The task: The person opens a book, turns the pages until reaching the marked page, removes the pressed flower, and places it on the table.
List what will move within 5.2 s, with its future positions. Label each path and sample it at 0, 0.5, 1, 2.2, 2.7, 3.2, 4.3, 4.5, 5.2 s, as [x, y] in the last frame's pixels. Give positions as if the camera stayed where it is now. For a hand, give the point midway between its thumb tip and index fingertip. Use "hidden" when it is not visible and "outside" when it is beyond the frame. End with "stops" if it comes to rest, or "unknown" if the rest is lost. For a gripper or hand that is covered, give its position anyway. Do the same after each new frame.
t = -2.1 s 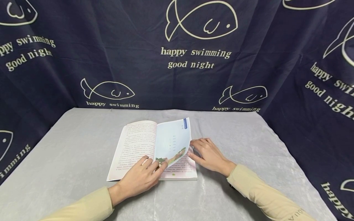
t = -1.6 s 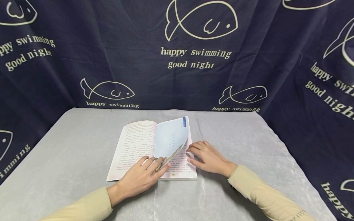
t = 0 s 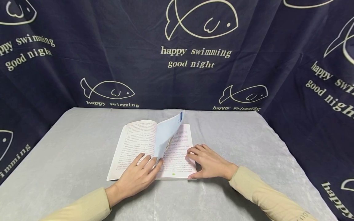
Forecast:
left hand: [161, 166] [160, 169] [160, 169] [160, 169] [160, 169] [160, 170] [164, 174] stops
right hand: [191, 170] [191, 170] [192, 169] [194, 150] [195, 146] [192, 147] [188, 145] [186, 145] [185, 149]

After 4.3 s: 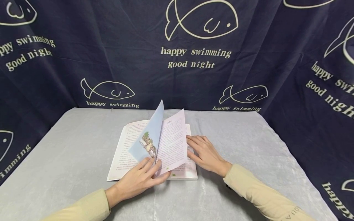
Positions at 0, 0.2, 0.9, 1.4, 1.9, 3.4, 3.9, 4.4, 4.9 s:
left hand: [164, 175] [163, 174] [163, 173] [162, 173] [161, 171] [160, 171] [158, 170] stops
right hand: [188, 145] [186, 145] [185, 150] [185, 158] [185, 166] [192, 166] [195, 165] [193, 162] [194, 157]

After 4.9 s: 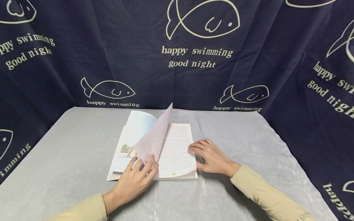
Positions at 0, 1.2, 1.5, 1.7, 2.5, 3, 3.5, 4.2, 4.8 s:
left hand: [156, 168] [155, 167] [157, 168] [156, 168] [160, 169] [166, 173] [170, 179] [172, 187] [169, 183]
right hand: [194, 157] [196, 145] [196, 145] [194, 145] [190, 146] [187, 146] [186, 145] [182, 143] [182, 142]

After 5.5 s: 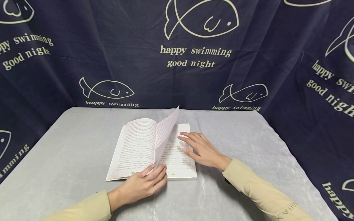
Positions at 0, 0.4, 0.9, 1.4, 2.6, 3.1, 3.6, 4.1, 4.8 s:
left hand: [165, 179] [164, 177] [161, 174] [160, 173] [157, 172] [158, 172] [158, 172] [157, 173] [162, 173]
right hand: [184, 144] [187, 151] [189, 161] [189, 168] [192, 168] [193, 160] [194, 149] [194, 144] [190, 142]

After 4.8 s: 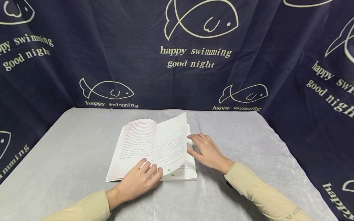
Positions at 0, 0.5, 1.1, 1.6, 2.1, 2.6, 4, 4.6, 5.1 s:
right hand: [190, 143] [189, 143] [189, 147] [187, 159] [188, 166] [188, 169] [192, 154] [194, 143] [191, 146]

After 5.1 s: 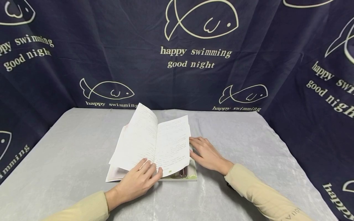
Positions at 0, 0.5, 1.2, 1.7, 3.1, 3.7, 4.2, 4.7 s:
right hand: [191, 146] [188, 146] [184, 144] [181, 144] [184, 155] [187, 165] [188, 169] [190, 168]

